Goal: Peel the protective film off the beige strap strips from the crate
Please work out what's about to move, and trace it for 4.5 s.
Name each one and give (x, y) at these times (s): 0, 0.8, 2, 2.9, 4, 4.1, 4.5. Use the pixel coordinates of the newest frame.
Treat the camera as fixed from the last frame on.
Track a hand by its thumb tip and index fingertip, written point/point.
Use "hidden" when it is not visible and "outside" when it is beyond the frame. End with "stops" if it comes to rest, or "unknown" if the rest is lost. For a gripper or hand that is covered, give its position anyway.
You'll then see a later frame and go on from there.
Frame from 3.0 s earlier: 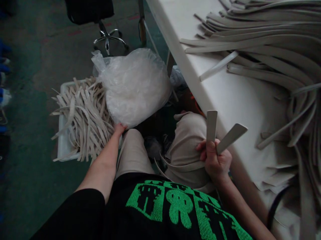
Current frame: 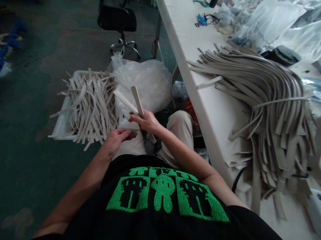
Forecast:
beige strap strip: (128, 104) (130, 124) (109, 123) (125, 127) (129, 126) (128, 127) (152, 128)
beige strap strip: (139, 107) (142, 126) (129, 119) (146, 119) (139, 127) (136, 129) (172, 118)
clear plastic film sleeve: (126, 126) (116, 119) (92, 121) (100, 123) (109, 124) (108, 125) (128, 125)
left hand: (133, 130)/(132, 132) (116, 115)/(117, 120) (119, 127)/(120, 126) (121, 125)/(121, 123) (134, 128)/(129, 129) (136, 129)/(132, 129) (148, 127)/(147, 124)
right hand: (130, 116)/(130, 116) (142, 133)/(143, 139) (128, 125)/(137, 133) (134, 127)/(142, 135) (142, 129)/(144, 132) (139, 131)/(141, 133) (162, 127)/(169, 138)

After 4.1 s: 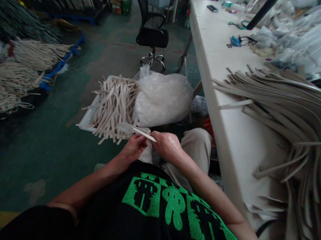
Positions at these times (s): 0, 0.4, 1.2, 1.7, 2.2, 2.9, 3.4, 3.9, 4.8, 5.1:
beige strap strip: (141, 133) (164, 140) (175, 153) (168, 153) (159, 153) (147, 117) (137, 153) (147, 138) (102, 94) hidden
beige strap strip: (148, 137) (187, 135) (216, 135) (174, 138) (185, 139) (160, 124) (167, 116) (195, 108) (177, 113) (175, 114)
clear plastic film sleeve: (125, 128) (142, 132) (156, 142) (165, 149) (159, 153) (147, 117) (137, 153) (143, 141) (102, 94) hidden
left hand: (149, 137)/(145, 136) (161, 139)/(160, 135) (168, 151)/(168, 149) (161, 159)/(164, 160) (128, 112)/(130, 113) (148, 118)/(152, 123) (156, 137)/(153, 144) unknown
right hand: (151, 139)/(152, 142) (175, 141)/(180, 154) (188, 137)/(178, 139) (159, 139)/(156, 145) (170, 150)/(171, 161) (148, 131)/(148, 136) (158, 120)/(156, 127) (178, 112)/(176, 117) (169, 116)/(165, 120) (168, 118)/(164, 124)

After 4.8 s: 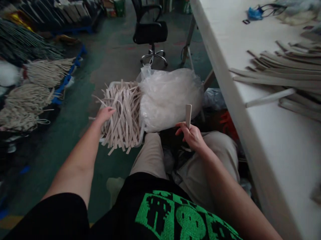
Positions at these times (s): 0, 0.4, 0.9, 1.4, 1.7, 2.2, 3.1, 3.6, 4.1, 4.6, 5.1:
beige strap strip: (188, 118) (186, 120) (190, 120) (183, 119) (157, 135) (164, 127) (157, 121) (147, 149) (147, 149) (142, 147) (129, 149)
clear plastic film sleeve: hidden hidden hidden (139, 136) (141, 146) (147, 156) (135, 143) (134, 137) (134, 138) (123, 144) (117, 147)
left hand: (116, 113)/(115, 113) (146, 131)/(146, 128) (146, 129)/(144, 129) (135, 138)/(134, 142) (140, 155)/(142, 156) (141, 170)/(138, 174) (143, 149)/(142, 149) (129, 130)/(133, 136) (139, 135)/(138, 138) (136, 142)/(133, 144) (137, 152)/(137, 151)
right hand: (179, 123)/(175, 127) (178, 125)/(174, 132) (180, 124)/(175, 130) (173, 125)/(169, 132) (150, 142)/(148, 150) (148, 140)/(149, 138) (147, 130)/(145, 134) (140, 160)/(148, 175) (141, 158)/(149, 174) (153, 152)/(148, 143) (147, 156)/(142, 144)

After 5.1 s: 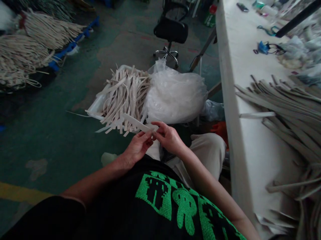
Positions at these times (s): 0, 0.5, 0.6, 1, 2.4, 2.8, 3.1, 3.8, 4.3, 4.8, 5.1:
beige strap strip: (141, 127) (146, 133) (147, 136) (143, 136) (138, 137) (134, 136) (140, 139) (152, 164) (165, 174) (174, 152) (173, 143)
clear plastic film sleeve: (131, 122) (132, 127) (136, 132) (136, 134) (130, 135) (129, 136) (137, 138) (152, 164) (167, 176) (175, 153) (173, 143)
left hand: (149, 131)/(147, 131) (142, 130)/(140, 133) (141, 132)/(140, 135) (143, 135)/(144, 137) (133, 135)/(134, 136) (125, 132)/(125, 134) (134, 135)/(132, 136) (123, 121)/(127, 119) (168, 147)/(165, 153) (176, 126)/(175, 127) (180, 126)/(176, 132)
right hand: (156, 136)/(153, 126) (157, 137)/(154, 129) (160, 140)/(155, 132) (152, 140)/(149, 130) (147, 138)/(145, 136) (135, 148)/(129, 135) (140, 143)/(136, 141) (176, 156)/(168, 164) (209, 111)/(190, 108) (189, 117)/(173, 116) (189, 120)/(175, 119)

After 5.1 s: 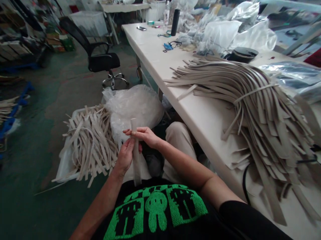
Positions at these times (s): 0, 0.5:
beige strap strip: (136, 157) (135, 150)
clear plastic film sleeve: (136, 157) (135, 150)
left hand: (135, 137)/(137, 144) (141, 149)/(141, 155)
right hand: (131, 132)/(126, 136) (138, 122)/(133, 130)

